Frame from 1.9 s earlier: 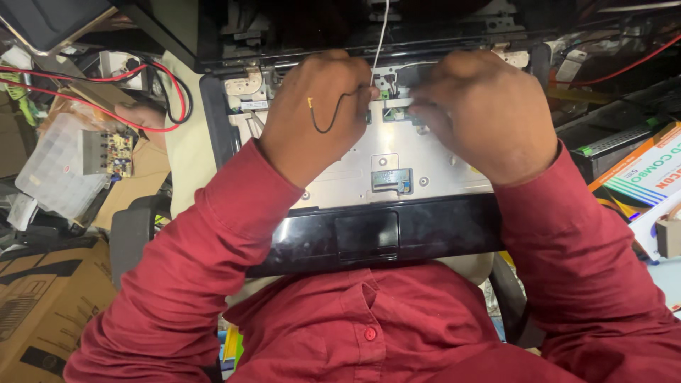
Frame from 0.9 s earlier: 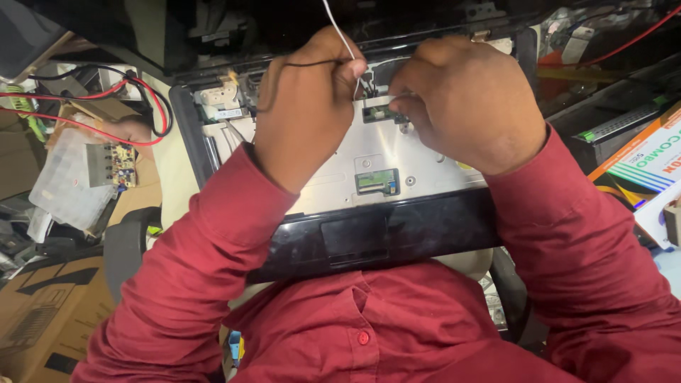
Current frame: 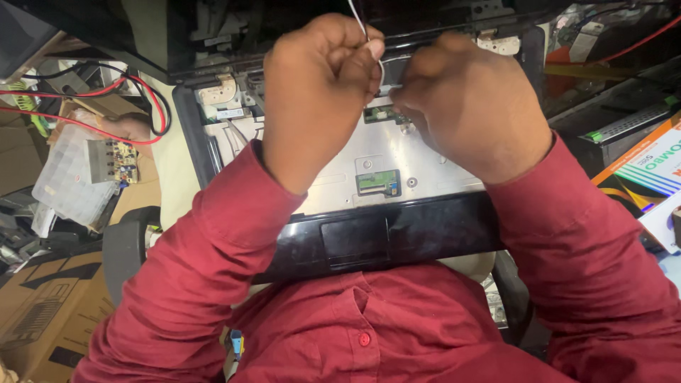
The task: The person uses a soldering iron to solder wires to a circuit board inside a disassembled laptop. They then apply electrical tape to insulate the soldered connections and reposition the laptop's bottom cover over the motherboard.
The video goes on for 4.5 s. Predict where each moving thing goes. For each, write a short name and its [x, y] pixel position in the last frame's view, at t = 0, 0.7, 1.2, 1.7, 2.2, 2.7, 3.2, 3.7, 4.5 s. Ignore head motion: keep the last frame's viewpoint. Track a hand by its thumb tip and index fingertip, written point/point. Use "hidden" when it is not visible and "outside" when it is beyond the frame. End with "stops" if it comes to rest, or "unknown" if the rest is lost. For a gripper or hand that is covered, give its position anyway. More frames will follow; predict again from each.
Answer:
black and white antenna wires: [368, 40] [338, 151] [421, 128] [373, 75] [385, 91] [371, 161] [366, 158] [346, 152] [372, 141]
left hand: [373, 45]/[379, 46] [353, 142]/[359, 122] [393, 186]/[402, 152] [382, 162]/[365, 124] [374, 149]/[364, 105] [389, 202]/[396, 170] [352, 239]/[339, 173] [333, 227]/[330, 218] [336, 205]/[342, 190]
right hand: [405, 110]/[403, 107] [388, 97]/[380, 65] [372, 99]/[362, 76] [388, 67]/[379, 62] [408, 123]/[391, 103] [432, 247]/[398, 228] [390, 246]/[384, 223] [360, 230]/[354, 207] [365, 211]/[355, 200]

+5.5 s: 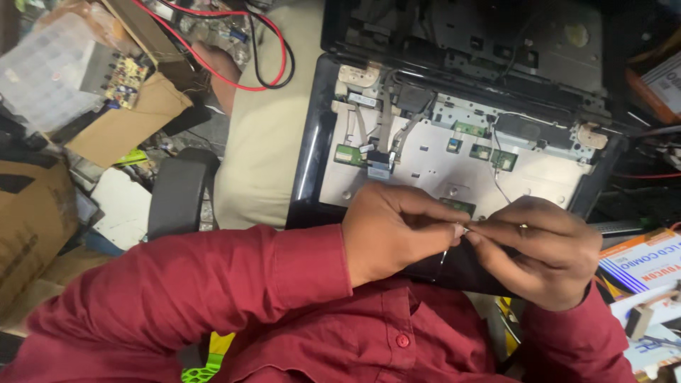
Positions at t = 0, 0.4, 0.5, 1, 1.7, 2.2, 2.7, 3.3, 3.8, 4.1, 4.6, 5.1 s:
black and white antenna wires: [501, 190] [507, 196] [506, 186] [492, 144] [489, 139] [494, 140] [491, 133] [499, 145] [504, 183] [496, 176] [500, 160] [500, 158]
left hand: [457, 230]/[469, 213] [458, 228]/[470, 207] [456, 234]/[465, 202] [450, 258]/[457, 245] [448, 254]/[451, 247] [448, 259]/[450, 251] [448, 256]/[452, 248] [449, 249]/[455, 241] [447, 245]/[452, 238] [451, 228]/[463, 217] [477, 179]/[478, 174] [484, 173]/[480, 170]
right hand: [476, 233]/[481, 220] [483, 237]/[483, 225] [499, 210]/[498, 199] [490, 158]/[497, 153] [487, 156]/[489, 155] [487, 156]/[495, 170] [481, 155]/[482, 155] [499, 170]/[490, 161] [490, 197]/[507, 167] [505, 194]/[511, 179] [510, 175]/[522, 165] [509, 185]/[505, 175]

